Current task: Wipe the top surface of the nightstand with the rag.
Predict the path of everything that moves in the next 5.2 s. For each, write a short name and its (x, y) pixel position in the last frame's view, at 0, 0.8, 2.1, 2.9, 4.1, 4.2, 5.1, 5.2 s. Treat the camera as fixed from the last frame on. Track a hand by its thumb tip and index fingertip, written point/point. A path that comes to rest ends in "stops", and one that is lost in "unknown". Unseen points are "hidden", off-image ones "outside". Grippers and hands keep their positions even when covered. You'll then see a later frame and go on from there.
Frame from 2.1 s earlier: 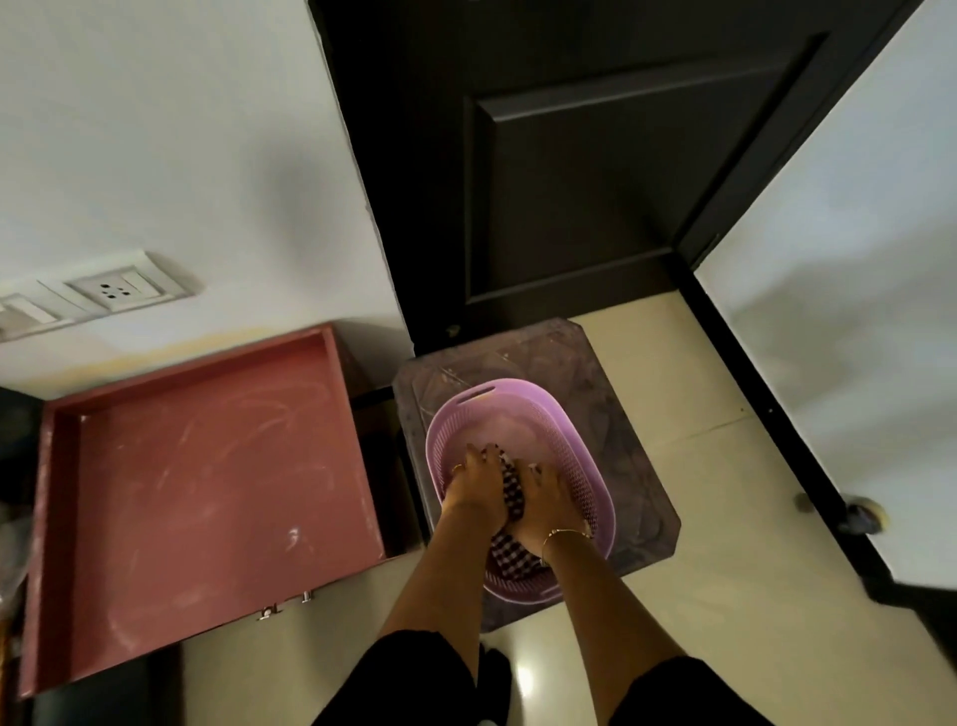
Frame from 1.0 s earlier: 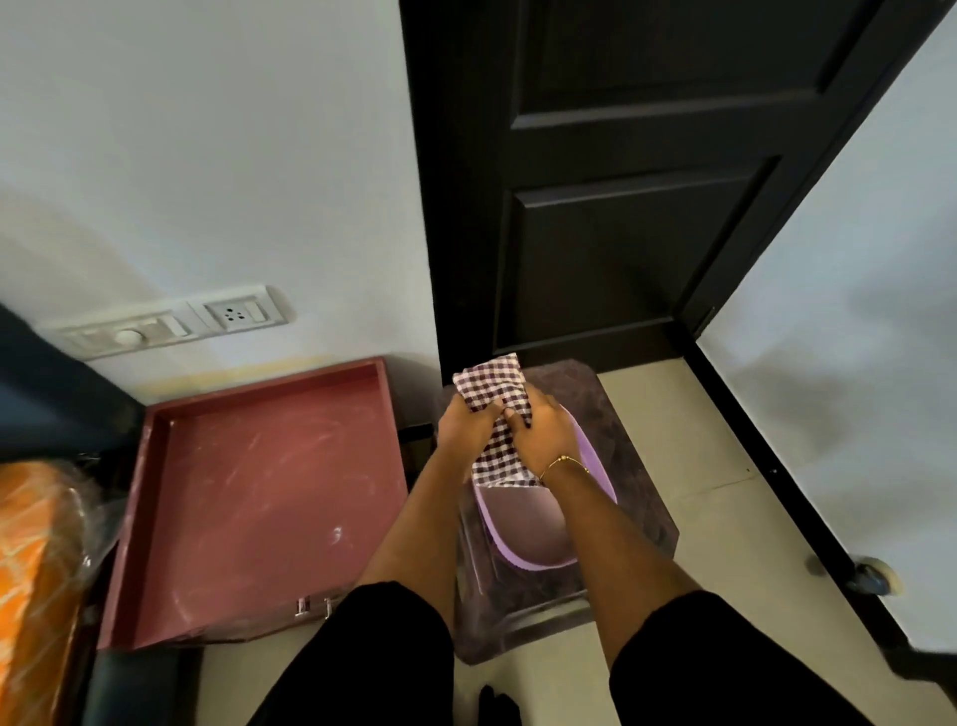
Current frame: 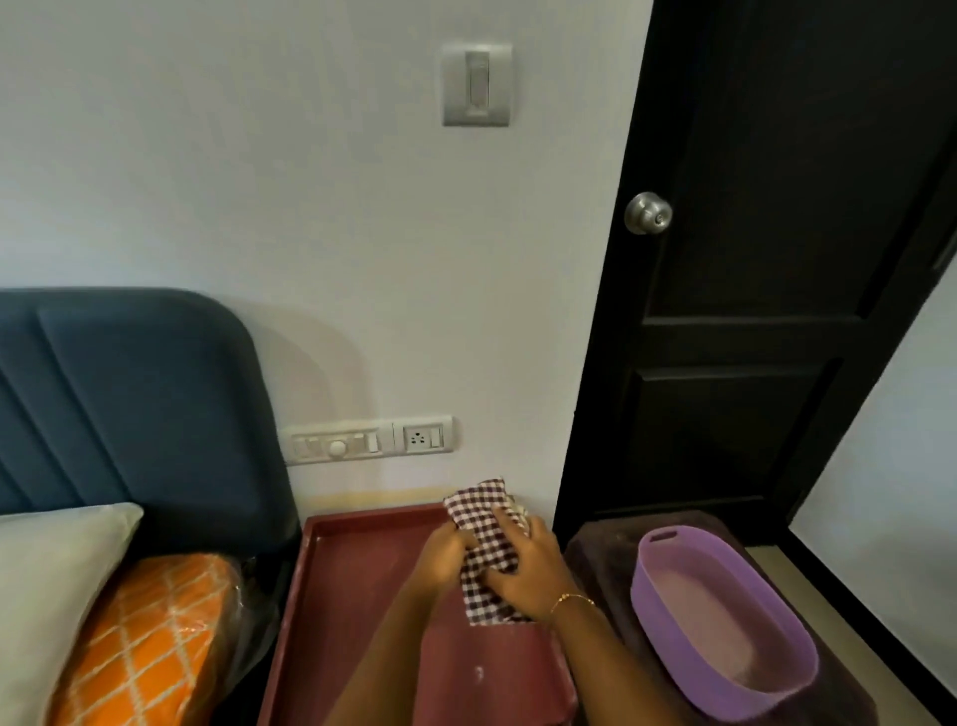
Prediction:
brown and white checkered rag: (487, 551) (475, 663) (548, 622) (563, 635) (564, 619) (565, 615) (557, 591) (549, 572)
left hand: (472, 551)/(490, 536) (465, 658)/(458, 638) (535, 632)/(535, 623) (548, 644)/(543, 612) (532, 598)/(527, 563) (531, 599)/(526, 563) (522, 574)/(521, 542) (521, 570)/(519, 538)
right hand: (483, 567)/(497, 500) (465, 676)/(485, 646) (545, 631)/(546, 597) (560, 638)/(558, 611) (552, 618)/(555, 595) (552, 610)/(555, 588) (539, 572)/(532, 554) (534, 562)/(528, 545)

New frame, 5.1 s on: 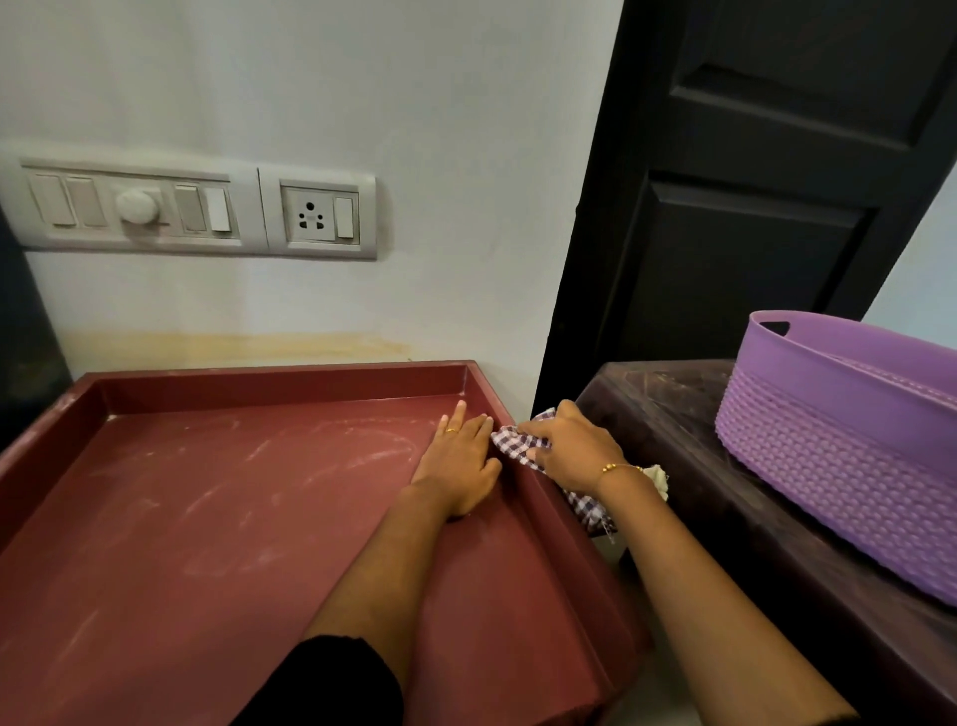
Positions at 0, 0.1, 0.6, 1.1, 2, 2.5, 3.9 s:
brown and white checkered rag: (556, 467) (541, 440) (527, 427) (517, 413) (513, 400) (512, 393) (518, 362)
left hand: (494, 449)/(489, 405) (491, 445)/(486, 401) (489, 448)/(485, 400) (492, 453)/(486, 401) (494, 459)/(489, 401) (491, 449)/(483, 401) (466, 419)/(449, 382)
right hand: (526, 435)/(511, 414) (516, 422)/(502, 403) (510, 406)/(504, 386) (496, 387)/(494, 378) (497, 383)/(496, 377) (496, 380)/(501, 377) (482, 346)/(485, 339)

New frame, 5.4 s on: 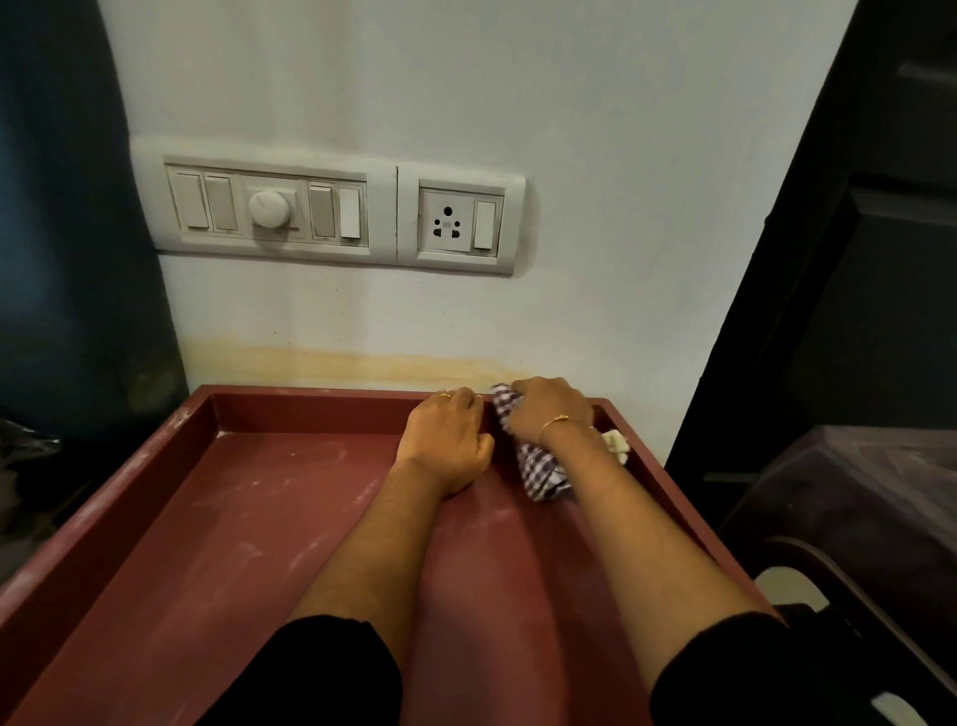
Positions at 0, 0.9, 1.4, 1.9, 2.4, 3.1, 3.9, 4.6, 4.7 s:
brown and white checkered rag: (538, 449) (517, 446) (481, 450) (434, 450) (412, 450) (452, 433) (394, 439) (313, 437) (343, 437)
left hand: (485, 426)/(475, 403) (447, 413)/(442, 394) (376, 421)/(364, 386) (370, 422)/(362, 384) (358, 410)/(360, 388) (249, 408)/(242, 402) (249, 408)/(240, 400) (242, 408)/(245, 401) (234, 410)/(242, 400)
right hand: (517, 410)/(510, 388) (496, 412)/(502, 387) (456, 418)/(455, 388) (411, 419)/(406, 386) (395, 417)/(377, 384) (396, 382)/(389, 376) (356, 397)/(344, 381) (273, 396)/(253, 381) (302, 394)/(285, 378)

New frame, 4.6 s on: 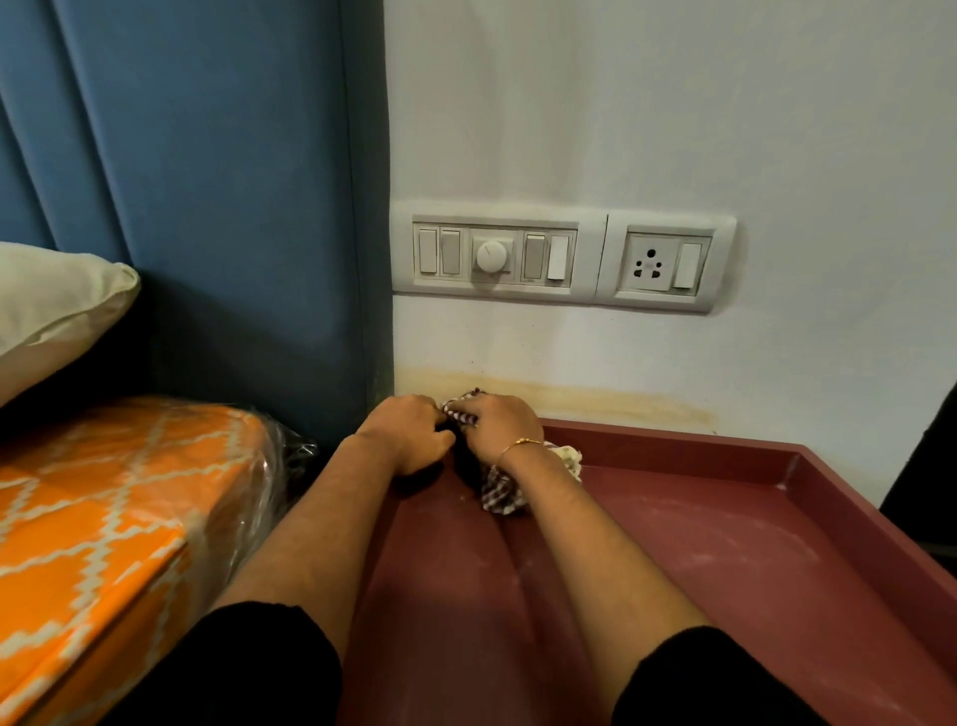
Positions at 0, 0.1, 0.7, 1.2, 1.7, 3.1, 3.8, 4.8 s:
brown and white checkered rag: (502, 460) (527, 462) (456, 460) (458, 464) (467, 486) (446, 477) (435, 511) (425, 593)
left hand: (449, 429)/(443, 422) (443, 430)/(441, 421) (363, 472)/(393, 428) (365, 470)/(400, 436) (363, 469)/(398, 440) (340, 510)/(347, 450) (334, 514)/(342, 410) (310, 527)/(351, 432)
right hand: (471, 419)/(451, 404) (495, 420)/(475, 403) (422, 419)/(407, 404) (420, 425)/(398, 405) (438, 444)/(410, 410) (410, 422)/(393, 422) (366, 465)/(369, 461) (341, 518)/(341, 511)

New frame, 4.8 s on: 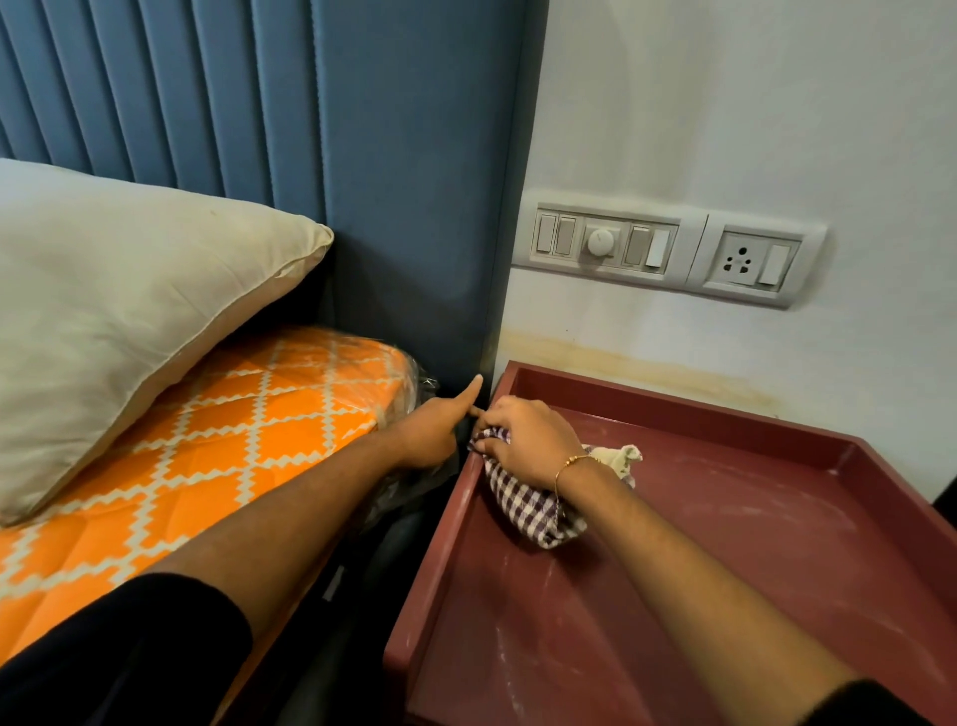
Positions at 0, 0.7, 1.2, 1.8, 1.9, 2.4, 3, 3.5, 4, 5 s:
brown and white checkered rag: (531, 491) (528, 527) (525, 524) (551, 542) (547, 460) (494, 434) (478, 493) (480, 505) (461, 549) (440, 608)
left hand: (448, 433)/(479, 370) (455, 497)/(452, 424) (458, 517)/(459, 434) (443, 480)/(460, 417) (435, 468)/(446, 410) (435, 465)/(455, 427) (452, 429)/(457, 388) (462, 429)/(474, 408) (464, 435)/(476, 435) (472, 456)/(490, 485)
right hand: (475, 428)/(471, 425) (464, 460)/(460, 456) (464, 456)/(460, 454) (487, 449)/(485, 444) (535, 372)/(532, 357) (460, 412)/(462, 378) (442, 463)/(441, 428) (436, 467)/(441, 433) (411, 525)/(416, 479) (383, 578)/(390, 532)

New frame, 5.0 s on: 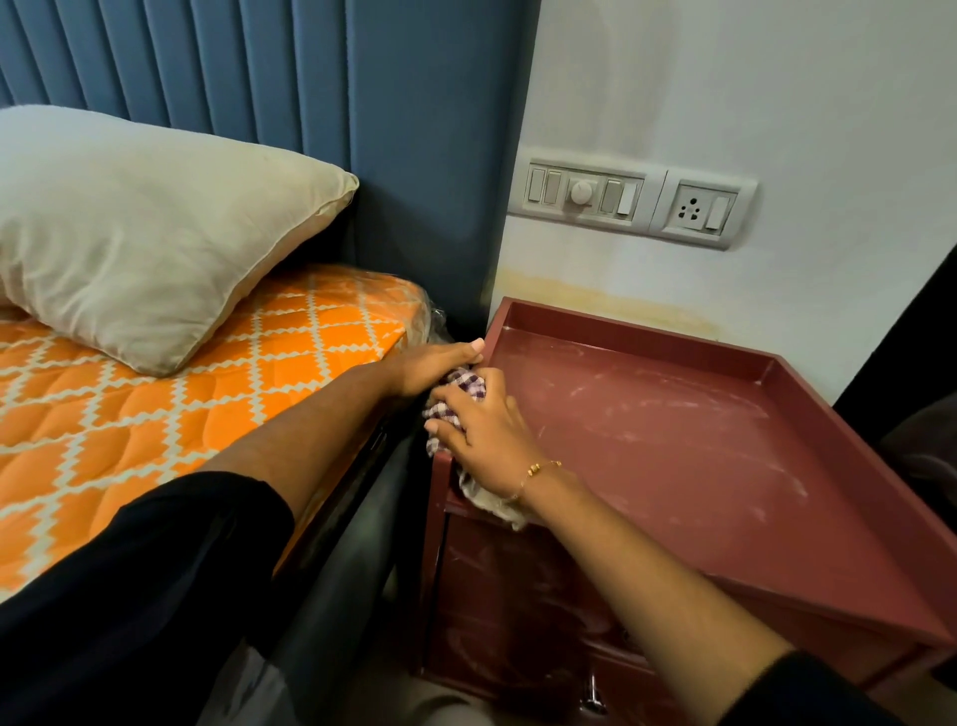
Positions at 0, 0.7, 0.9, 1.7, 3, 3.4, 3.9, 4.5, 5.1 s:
brown and white checkered rag: (467, 437) (464, 433) (505, 426) (770, 409) (747, 394) (713, 392) (695, 389) (700, 385) (676, 374)
left hand: (485, 341)/(496, 369) (488, 342)/(489, 364) (507, 344)/(505, 349) (671, 389)/(640, 375) (671, 383)/(640, 349) (673, 383)/(639, 344) (672, 382)/(639, 343) (673, 378)/(636, 341) (673, 359)/(627, 334)
right hand: (428, 413)/(428, 392) (428, 413)/(429, 391) (470, 403)/(466, 384) (722, 401)/(767, 393) (702, 380)/(712, 375) (690, 385)/(696, 376) (668, 383)/(667, 370) (675, 381)/(670, 361) (631, 366)/(630, 360)

